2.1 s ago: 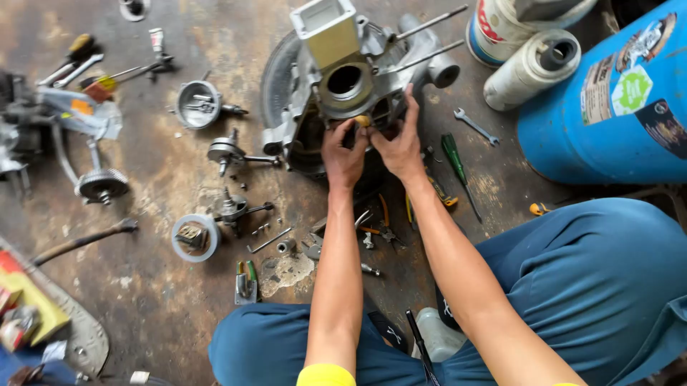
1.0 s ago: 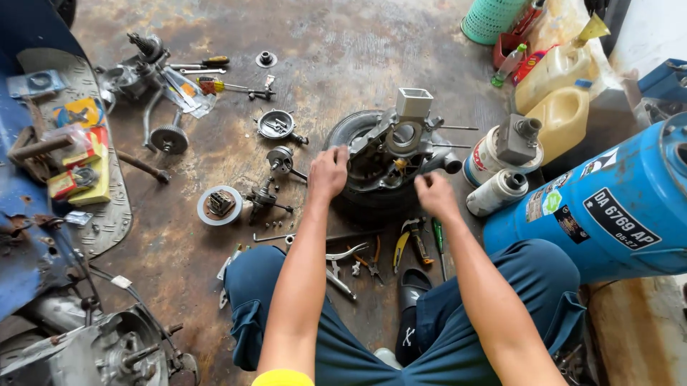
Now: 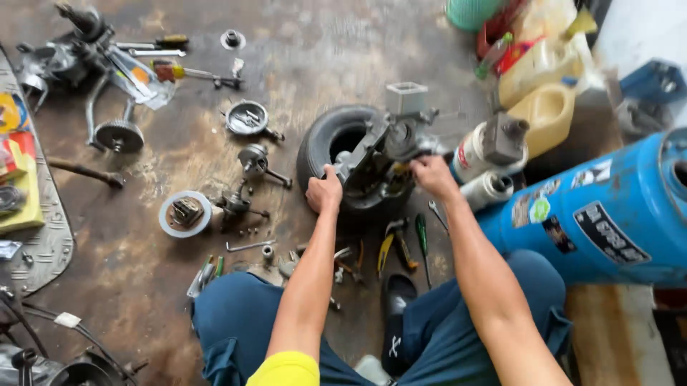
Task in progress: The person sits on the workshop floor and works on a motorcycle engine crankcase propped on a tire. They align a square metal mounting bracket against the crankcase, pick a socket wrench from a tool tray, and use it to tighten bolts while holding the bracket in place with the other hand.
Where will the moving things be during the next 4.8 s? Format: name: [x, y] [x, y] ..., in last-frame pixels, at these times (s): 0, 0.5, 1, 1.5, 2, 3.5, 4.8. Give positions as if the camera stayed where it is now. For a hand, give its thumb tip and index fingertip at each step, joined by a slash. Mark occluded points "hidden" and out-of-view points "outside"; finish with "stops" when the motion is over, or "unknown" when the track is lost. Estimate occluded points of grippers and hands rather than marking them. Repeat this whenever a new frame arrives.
silver engine crankcase: [384, 153] [385, 156] [366, 149] [365, 156] [364, 156] [375, 153] [375, 153]
left hand: [326, 167]/[323, 181] [330, 173]/[324, 189] [318, 190]/[315, 201] [321, 191]/[311, 206] [314, 183]/[300, 196] [339, 157]/[333, 160] [324, 168]/[321, 170]
right hand: [412, 165]/[410, 173] [426, 168]/[418, 170] [409, 163]/[402, 167] [408, 167]/[401, 172] [420, 166]/[414, 164] [374, 220]/[377, 221] [383, 227]/[382, 228]

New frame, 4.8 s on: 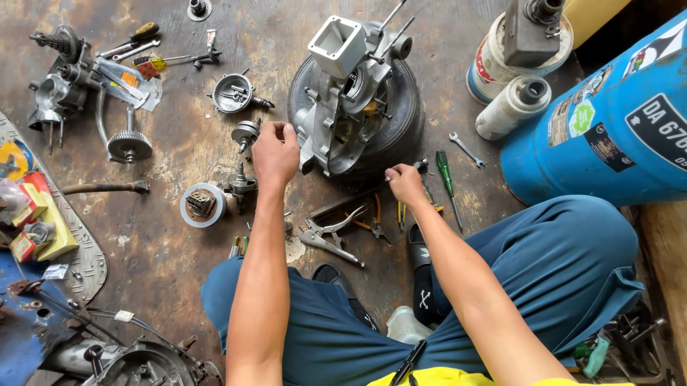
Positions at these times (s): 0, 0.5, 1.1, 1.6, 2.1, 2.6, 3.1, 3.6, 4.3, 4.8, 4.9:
left hand: [287, 128]/[289, 131] [286, 139]/[293, 141] [293, 138]/[295, 139] [300, 150]/[288, 149] [303, 159]/[294, 144] [304, 164]/[294, 145] [303, 166]/[294, 150] [303, 160]/[288, 148] [293, 195]/[332, 200] [326, 194]/[323, 196] [317, 187]/[323, 191]
right hand: [388, 171]/[388, 172] [393, 159]/[390, 161] [372, 191]/[379, 190] [366, 176]/[374, 136] [358, 186]/[369, 145] [344, 192]/[355, 160] [329, 196]/[339, 171] [334, 159]/[332, 185] [347, 194]/[336, 204] [337, 191]/[334, 199] [340, 190]/[336, 197]

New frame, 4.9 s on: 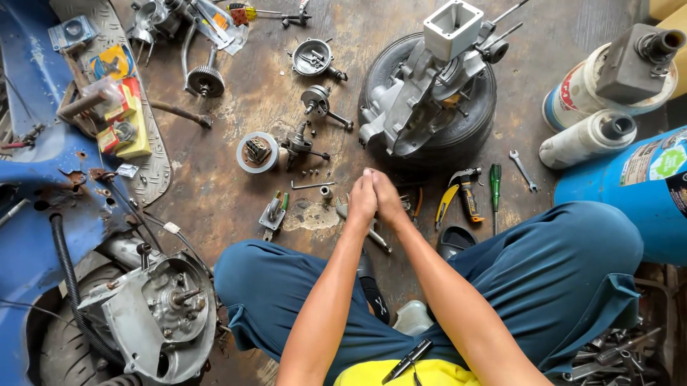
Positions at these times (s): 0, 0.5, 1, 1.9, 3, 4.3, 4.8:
silver engine crankcase: [427, 86] [427, 86] [427, 86] [427, 86] [427, 86] [431, 94] [396, 91]
left hand: [371, 168]/[372, 174] [368, 164]/[374, 171] [419, 182]/[409, 169] [364, 103]/[356, 102] [259, 64]/[260, 59] [478, 65]/[437, 30] [439, 74]/[425, 31]
right hand: [385, 180]/[378, 187] [408, 185]/[394, 190] [398, 186]/[403, 181] [428, 163]/[423, 167] [320, 151]/[324, 146] [533, 89]/[532, 92] [549, 91]/[558, 91]

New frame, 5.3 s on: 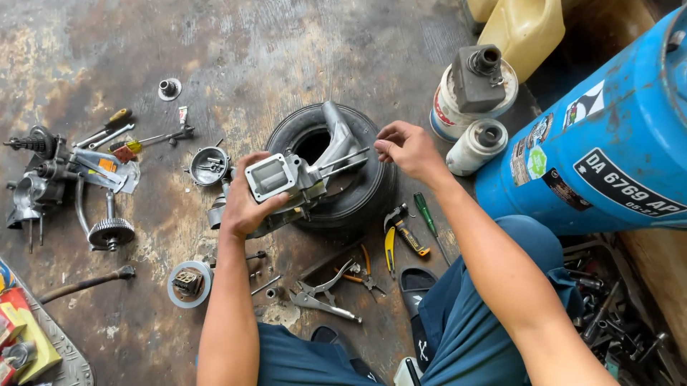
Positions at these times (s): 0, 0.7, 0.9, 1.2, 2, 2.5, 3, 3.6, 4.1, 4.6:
flat dark metal file: [331, 258] [331, 258] [331, 258] [331, 258] [331, 258] [331, 258] [322, 262] [388, 192] [380, 136] [393, 176]
small metal nut: [377, 147] [366, 148] [366, 149] [366, 150] [379, 163] hidden hidden hidden hidden hidden
left hand: [291, 199]/[268, 154] [284, 198]/[260, 156] [285, 199]/[261, 155] [285, 202]/[261, 158] [271, 200]/[242, 144] [255, 184]/[214, 146] [283, 194]/[241, 148] [285, 192]/[246, 147] [312, 195]/[271, 169] [311, 196]/[268, 170]
right hand: [380, 142]/[380, 137] [371, 149]/[366, 140] [370, 151]/[365, 142] [370, 152]/[365, 143] [387, 162]/[376, 157] [350, 242]/[345, 239] [335, 251]/[334, 247] [416, 222]/[420, 203] [375, 172]/[392, 160] [388, 205]/[410, 192]

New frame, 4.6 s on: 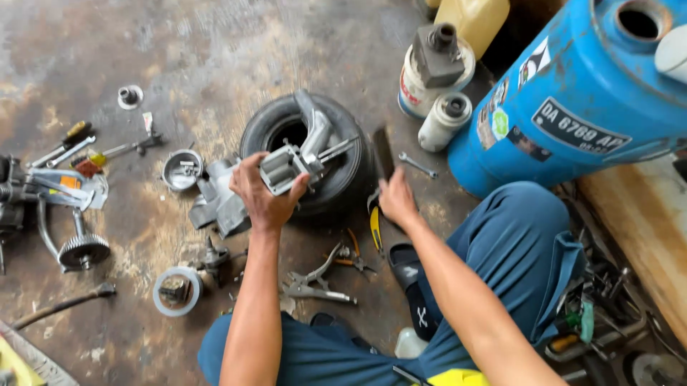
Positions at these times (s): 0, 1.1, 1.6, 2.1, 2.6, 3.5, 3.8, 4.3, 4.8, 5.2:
flat dark metal file: [382, 154] [361, 156] [347, 258] [353, 256] stops
left hand: [311, 176]/[266, 155] [306, 176]/[262, 157] [281, 171]/[244, 155] [279, 169]/[242, 154] [274, 172]/[240, 156] stops
right hand: [380, 185]/[399, 170] [357, 186]/[375, 171] [365, 265]/[366, 254] [368, 180]/[362, 171] [358, 132]/[348, 124] [349, 137]/[344, 128] [347, 135]/[341, 129] [345, 130]/[341, 130] [350, 135]/[342, 134] [345, 128]/[349, 146]

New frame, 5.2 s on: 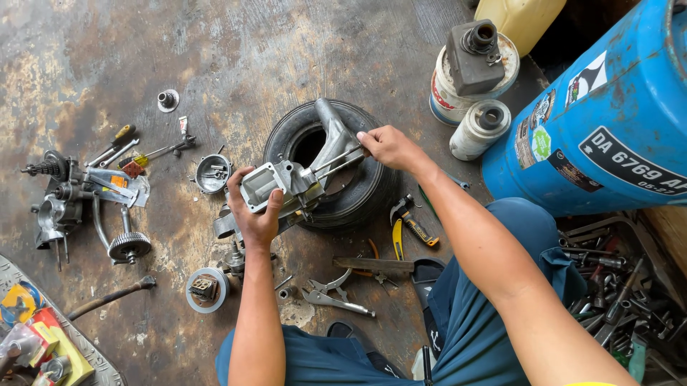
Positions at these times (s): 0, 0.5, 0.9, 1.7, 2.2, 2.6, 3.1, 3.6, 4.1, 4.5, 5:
left hand: [282, 191]/[254, 171] [282, 190]/[253, 170] [280, 190]/[253, 170] [280, 191]/[252, 172] [277, 191]/[249, 172] [279, 191]/[250, 172] [280, 189]/[250, 170] [270, 196]/[245, 164] [207, 216]/[204, 184] [194, 256]/[187, 246] [172, 245]/[173, 234]
right hand: [363, 138]/[367, 156] [367, 125]/[362, 147] [364, 131]/[366, 162] [355, 137]/[364, 163] [362, 116]/[358, 121] [361, 113]/[361, 114] [359, 110]/[357, 110] [357, 117]/[356, 111] [311, 208]/[320, 211] [290, 272]/[294, 265] [274, 243]/[263, 235]

